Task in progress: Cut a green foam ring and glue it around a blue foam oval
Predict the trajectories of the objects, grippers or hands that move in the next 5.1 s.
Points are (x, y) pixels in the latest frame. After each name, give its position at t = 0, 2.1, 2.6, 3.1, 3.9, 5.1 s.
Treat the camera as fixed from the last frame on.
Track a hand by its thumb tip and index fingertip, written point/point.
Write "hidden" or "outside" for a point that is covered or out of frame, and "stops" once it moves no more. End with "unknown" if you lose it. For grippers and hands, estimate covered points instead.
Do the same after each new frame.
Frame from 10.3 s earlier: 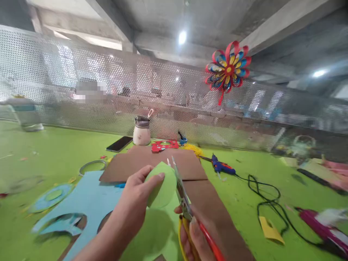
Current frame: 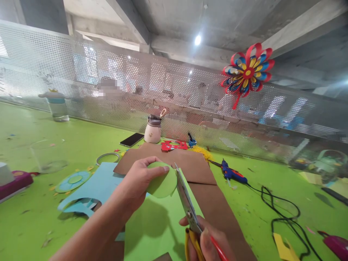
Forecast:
light green foam circle: (162, 180) (158, 183) (158, 181) (166, 182) (178, 191) (187, 184)
left hand: (173, 168)/(167, 167) (170, 166)/(164, 169) (167, 166)/(164, 168) (173, 172)/(173, 166) (180, 188)/(183, 173) (182, 183)/(184, 172)

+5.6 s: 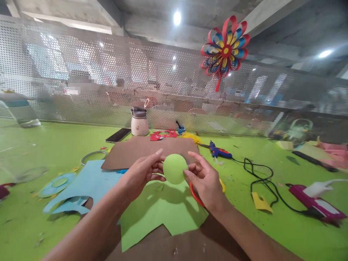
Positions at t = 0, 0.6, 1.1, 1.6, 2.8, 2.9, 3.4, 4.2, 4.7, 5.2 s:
left hand: (164, 155)/(172, 161) (170, 166)/(168, 172) (163, 155)/(168, 170) (176, 178)/(176, 156) (171, 164)/(172, 158) (170, 161)/(174, 160) (177, 173)/(177, 155) (179, 176)/(182, 170) (182, 174)/(182, 179) (180, 173)/(179, 180)
right hand: (185, 171)/(189, 154) (192, 162)/(184, 170) (185, 168)/(185, 174) (188, 166)/(188, 171) (188, 167)/(187, 171) (188, 167)/(187, 172) (187, 167)/(186, 173) (183, 178)/(180, 169) (183, 173)/(184, 174) (183, 172)/(185, 174)

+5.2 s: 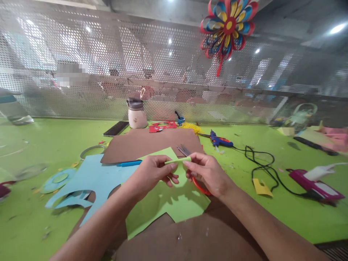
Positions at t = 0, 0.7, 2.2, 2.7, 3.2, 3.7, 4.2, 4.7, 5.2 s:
light green foam circle: (178, 164) (179, 163) (179, 167) (178, 168) (179, 166) (176, 171) (177, 170) (178, 168) (178, 162)
left hand: (180, 165)/(179, 172) (181, 163)/(180, 172) (179, 169)/(178, 171) (178, 167)/(178, 169) (177, 168)/(177, 166) (173, 159)/(177, 163) (180, 167)/(176, 167) (181, 168)/(179, 168) (181, 164)/(181, 168)
right hand: (184, 163)/(186, 165) (181, 167)/(181, 165) (183, 162)/(184, 165) (183, 165)/(182, 168) (182, 168)/(183, 164) (188, 171)/(178, 170) (188, 171)/(176, 168) (182, 169)/(182, 173) (184, 163)/(183, 168)

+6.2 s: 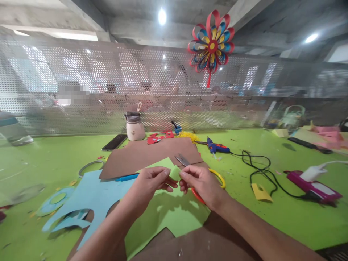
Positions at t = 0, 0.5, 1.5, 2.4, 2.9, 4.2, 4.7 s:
scissors with red and yellow handles: (195, 176) (195, 176) (195, 176) (204, 169) (195, 189) stops
light green foam circle: (175, 173) (175, 173) (174, 171) (153, 161) (161, 166) (165, 165) (162, 168)
left hand: (173, 170)/(178, 180) (180, 175)/(176, 171) (175, 171)/(174, 174) (154, 159)/(154, 163) (162, 164)/(160, 168) stops
right hand: (181, 173)/(179, 180) (181, 172)/(179, 180) (178, 169)/(177, 179) (199, 175)/(194, 167) (187, 201)/(180, 180) (184, 200)/(181, 191) (185, 196)/(183, 186)

